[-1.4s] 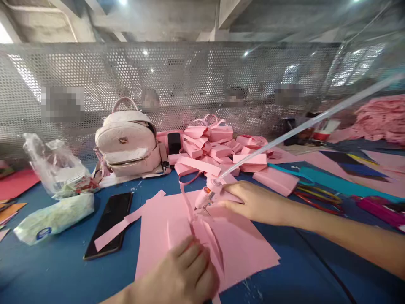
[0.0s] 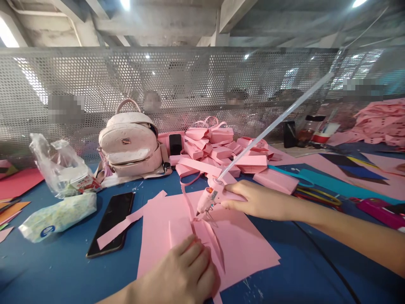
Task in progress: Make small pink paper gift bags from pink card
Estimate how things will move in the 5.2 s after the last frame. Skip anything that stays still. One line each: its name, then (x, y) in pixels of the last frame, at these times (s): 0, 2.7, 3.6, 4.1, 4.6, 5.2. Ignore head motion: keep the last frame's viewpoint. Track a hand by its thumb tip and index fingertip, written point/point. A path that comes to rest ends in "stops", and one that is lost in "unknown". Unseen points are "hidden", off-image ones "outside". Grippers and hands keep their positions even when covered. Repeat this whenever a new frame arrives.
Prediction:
pink hot glue gun: (213, 193) (279, 197) stops
left hand: (211, 273)/(212, 266) (212, 272)/(214, 265) (208, 273)/(207, 271) (208, 272)/(208, 270) (210, 270)/(212, 263) (213, 263)/(213, 258)

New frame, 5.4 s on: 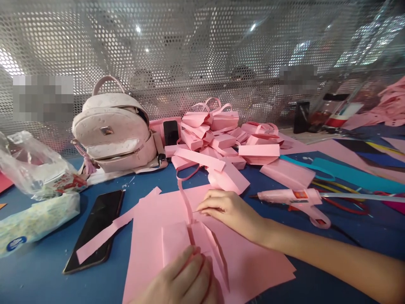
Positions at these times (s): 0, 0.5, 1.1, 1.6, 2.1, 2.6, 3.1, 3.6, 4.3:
left hand: (214, 288)/(214, 276) (214, 288)/(214, 278) (215, 289)/(214, 278) (215, 289)/(214, 278) (214, 290)/(214, 277) (215, 289)/(213, 276) (215, 288)/(213, 277) (215, 293)/(214, 278) (219, 299)/(215, 280)
right hand: (203, 208)/(197, 214) (201, 215)/(198, 223) (201, 216)/(198, 223) (201, 216)/(197, 225) (202, 215)/(198, 223) (203, 218)/(199, 228) (204, 222)/(200, 231) (204, 223)/(201, 231) (203, 219)/(201, 227)

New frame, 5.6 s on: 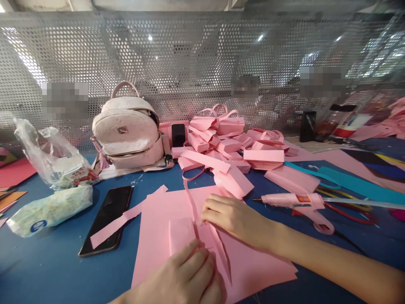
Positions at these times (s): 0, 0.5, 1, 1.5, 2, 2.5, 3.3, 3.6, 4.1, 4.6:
left hand: (223, 289)/(219, 273) (222, 286)/(220, 273) (222, 289)/(219, 273) (222, 290)/(219, 273) (222, 288)/(219, 272) (223, 290)/(219, 272) (221, 285)/(219, 273) (219, 280)/(219, 272) (220, 279)/(219, 270) (217, 275)/(217, 271)

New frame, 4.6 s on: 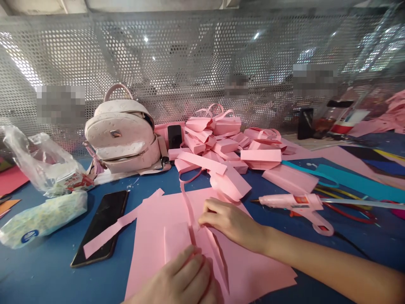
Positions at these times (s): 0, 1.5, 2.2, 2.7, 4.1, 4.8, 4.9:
half-folded pink paper bag: (188, 242) (195, 270) (167, 201) (170, 210) (170, 216) (173, 212) (173, 212)
left hand: (212, 284)/(213, 279) outside/(199, 217) (169, 220)/(148, 163) (152, 214)/(154, 167) (159, 245)/(148, 168) (173, 219)/(153, 172) (174, 220)/(153, 173)
right hand: (202, 220)/(198, 228) (212, 205)/(205, 213) (223, 232)/(209, 233) (216, 211)/(205, 194) (217, 222)/(213, 213) (234, 259)/(203, 249) (226, 248)/(206, 244)

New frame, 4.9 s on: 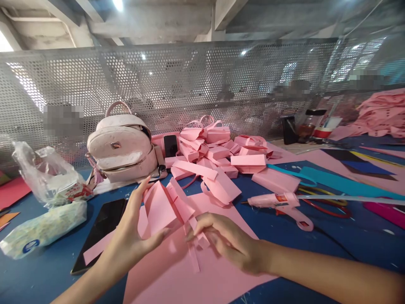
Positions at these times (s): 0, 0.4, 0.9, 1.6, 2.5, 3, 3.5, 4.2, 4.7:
pink hot glue gun: (280, 202) (280, 202) (280, 202) (280, 202) (280, 202) (279, 201) (283, 212) (220, 210) (218, 205)
half-folded pink paper bag: (167, 211) (176, 221) (178, 222) (187, 248) (178, 249) (179, 251) (177, 248) stops
left hand: (169, 219)/(150, 178) (177, 240)/(159, 190) (187, 253)/(162, 193) (168, 217)/(174, 214) (165, 210)/(157, 234) (163, 211)/(154, 236) (157, 215)/(155, 234) (157, 211)/(149, 236) (157, 212)/(150, 239)
right hand: (212, 239)/(196, 237) (199, 231)/(199, 231) (199, 236)/(202, 232) (198, 215)/(208, 224) (245, 235)/(234, 234) (296, 222)/(292, 212) (265, 234)/(257, 227) (220, 222)/(229, 236) (218, 219)/(225, 231)

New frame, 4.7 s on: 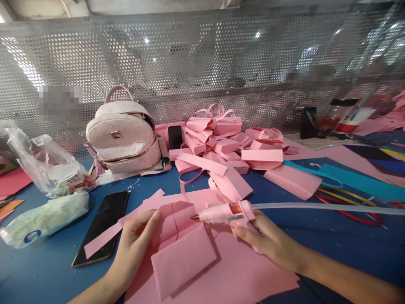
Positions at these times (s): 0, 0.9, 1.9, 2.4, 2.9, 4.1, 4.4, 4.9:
pink hot glue gun: (235, 213) (239, 210) (281, 204) (313, 207) stops
right hand: (230, 224)/(236, 236) (232, 221)/(229, 227) (274, 212)/(270, 210) (300, 206)/(305, 215) unknown

